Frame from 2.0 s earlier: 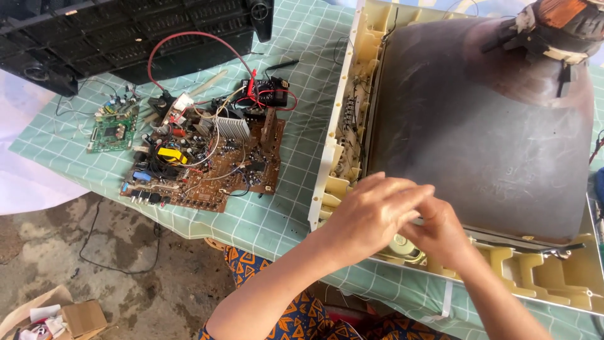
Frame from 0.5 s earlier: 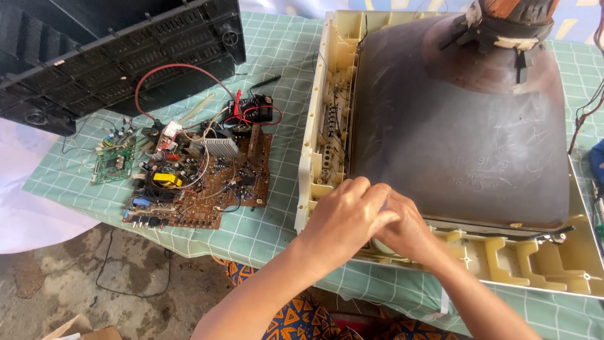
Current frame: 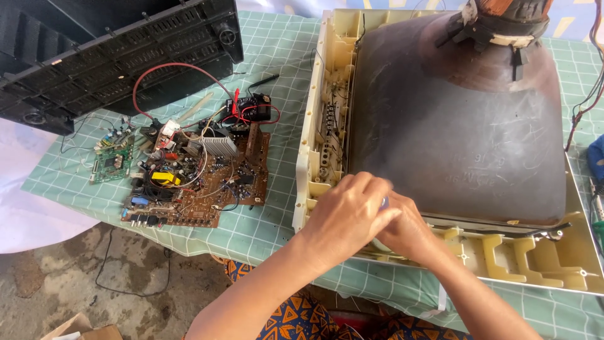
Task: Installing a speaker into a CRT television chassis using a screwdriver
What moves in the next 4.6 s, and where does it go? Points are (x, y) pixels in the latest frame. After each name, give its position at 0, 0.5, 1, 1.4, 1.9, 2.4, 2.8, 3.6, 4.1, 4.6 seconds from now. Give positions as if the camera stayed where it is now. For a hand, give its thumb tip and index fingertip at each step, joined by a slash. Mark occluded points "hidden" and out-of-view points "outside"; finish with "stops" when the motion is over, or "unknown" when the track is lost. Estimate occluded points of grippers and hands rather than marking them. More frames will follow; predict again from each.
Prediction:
purple clear-handled screwdriver: (384, 202) (376, 197) (389, 201) (381, 201) (380, 201) (372, 206) (371, 207) (376, 201) (371, 201) (369, 202)
left hand: (393, 210)/(388, 187) (392, 208)/(374, 188) (402, 211)/(379, 199) (396, 216)/(371, 191) (351, 219)/(348, 203) (367, 215)/(361, 203) (374, 222)/(370, 203) (374, 217)/(381, 182) (343, 231)/(337, 225) (337, 230)/(333, 229)
right hand: (364, 224)/(362, 213) (361, 221)/(361, 209) (369, 224)/(367, 213) (370, 221)/(368, 210) (360, 216)/(369, 202) (376, 225)/(365, 184) (364, 217)/(384, 200) (374, 208)/(368, 190) (373, 203)/(379, 195) (372, 206)/(385, 196)

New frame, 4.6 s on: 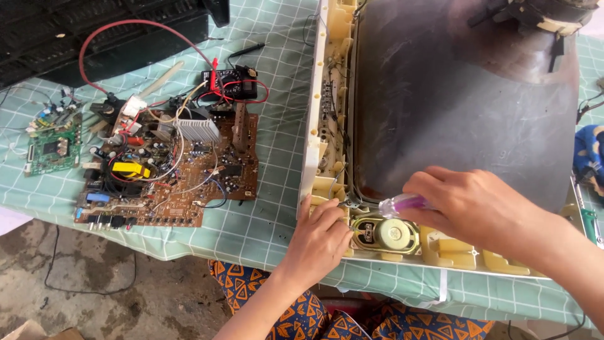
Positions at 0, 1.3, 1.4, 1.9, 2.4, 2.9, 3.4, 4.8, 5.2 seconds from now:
left hand: (351, 231)/(346, 231) (401, 219)/(401, 195) (405, 219)/(399, 196) (403, 221)/(395, 202) (410, 223)/(399, 205) (402, 223)/(399, 201) (403, 222)/(395, 209) (407, 221)/(395, 205) (401, 218)/(395, 196)
right hand: (402, 210)/(415, 199) (399, 221)/(399, 204) (392, 221)/(412, 194) (395, 223)/(399, 196) (393, 229)/(394, 188) (393, 223)/(416, 198) (394, 224)/(393, 196) (396, 219)/(410, 199) (396, 219)/(418, 196)

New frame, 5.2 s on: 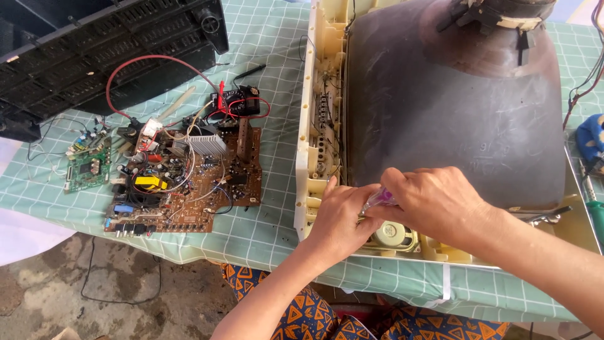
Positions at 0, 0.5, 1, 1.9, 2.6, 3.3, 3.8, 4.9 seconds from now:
purple clear-handled screwdriver: (377, 198) (374, 201) (376, 202) (372, 204) (373, 202) (373, 198) (390, 194) outside
left hand: (383, 212)/(379, 193) (389, 212)/(377, 197) (386, 216)/(375, 200) (386, 215)/(373, 205) (385, 209)/(367, 202) (388, 213)/(370, 209) (367, 221)/(358, 206) (348, 215)/(347, 212)
right hand: (379, 213)/(398, 191) (372, 219)/(382, 190) (366, 226)/(389, 198) (367, 230)/(390, 200) (366, 222)/(384, 196) (364, 225)/(380, 192) (383, 202)/(387, 191) outside

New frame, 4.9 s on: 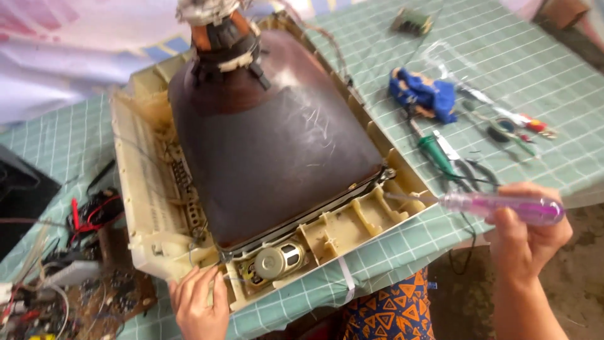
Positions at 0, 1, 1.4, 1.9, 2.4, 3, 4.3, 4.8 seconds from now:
purple clear-handled screwdriver: (481, 205) (387, 213) (412, 222) (397, 236) (413, 252) (412, 261) (408, 265) (397, 270)
small dark screw: hidden hidden (328, 223) (296, 256) (294, 284) stops
left hand: (218, 275)/(216, 272) (218, 276)/(217, 271) (238, 271)/(232, 263) (294, 266)/(300, 250) (299, 293)/(297, 276) (300, 294)/(298, 279) (296, 291)/(293, 279) (294, 286)/(289, 277)
right hand: (504, 205)/(506, 192) (392, 215)/(396, 200) (431, 221)/(432, 207) (426, 234)/(422, 225) (458, 250)/(446, 233) (457, 265)/(448, 241) (452, 269)/(441, 243) (432, 279)/(420, 249)

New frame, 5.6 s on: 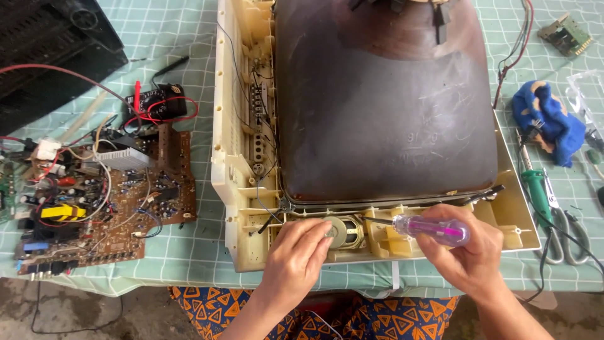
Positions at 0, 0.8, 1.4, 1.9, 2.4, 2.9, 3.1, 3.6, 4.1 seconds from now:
purple clear-handled screwdriver: (423, 228) (403, 214) (391, 209) (387, 210) (384, 214) (394, 209) (389, 211) (388, 216) (387, 208)
left hand: (328, 237)/(328, 222) (399, 234)/(391, 195) (402, 227)/(393, 203) (396, 226)/(397, 198) stops
right hand: (422, 233)/(428, 216) (385, 228)/(409, 205) (395, 225)/(400, 197) (395, 225)/(390, 201) (399, 230)/(383, 196) (396, 229)/(401, 196) (395, 226)/(392, 196) (395, 229)/(385, 205) (385, 217)/(417, 207)

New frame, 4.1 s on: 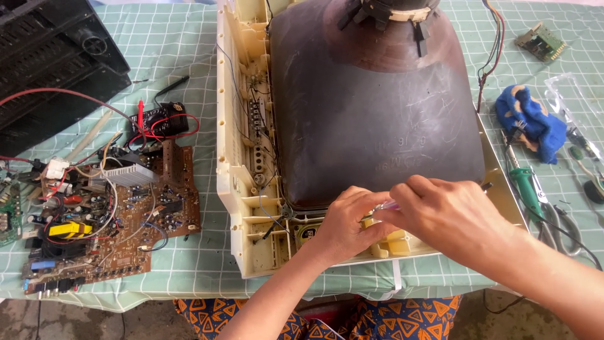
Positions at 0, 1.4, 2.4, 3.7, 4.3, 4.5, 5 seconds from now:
purple clear-handled screwdriver: (383, 209) (382, 216) (390, 213) (394, 210) (401, 216) (397, 209) (406, 226)
left hand: (394, 225)/(393, 199) (393, 223)/(394, 200) (399, 223)/(381, 207) (395, 221)/(383, 205) (405, 230)/(394, 205) (403, 228)/(390, 204) (409, 242)/(405, 216)
right hand: (382, 217)/(411, 206) (389, 231)/(370, 204) (383, 232)/(396, 197) (398, 225)/(389, 194) (402, 232)/(396, 202) (394, 226)/(395, 198) (401, 240)/(397, 213)

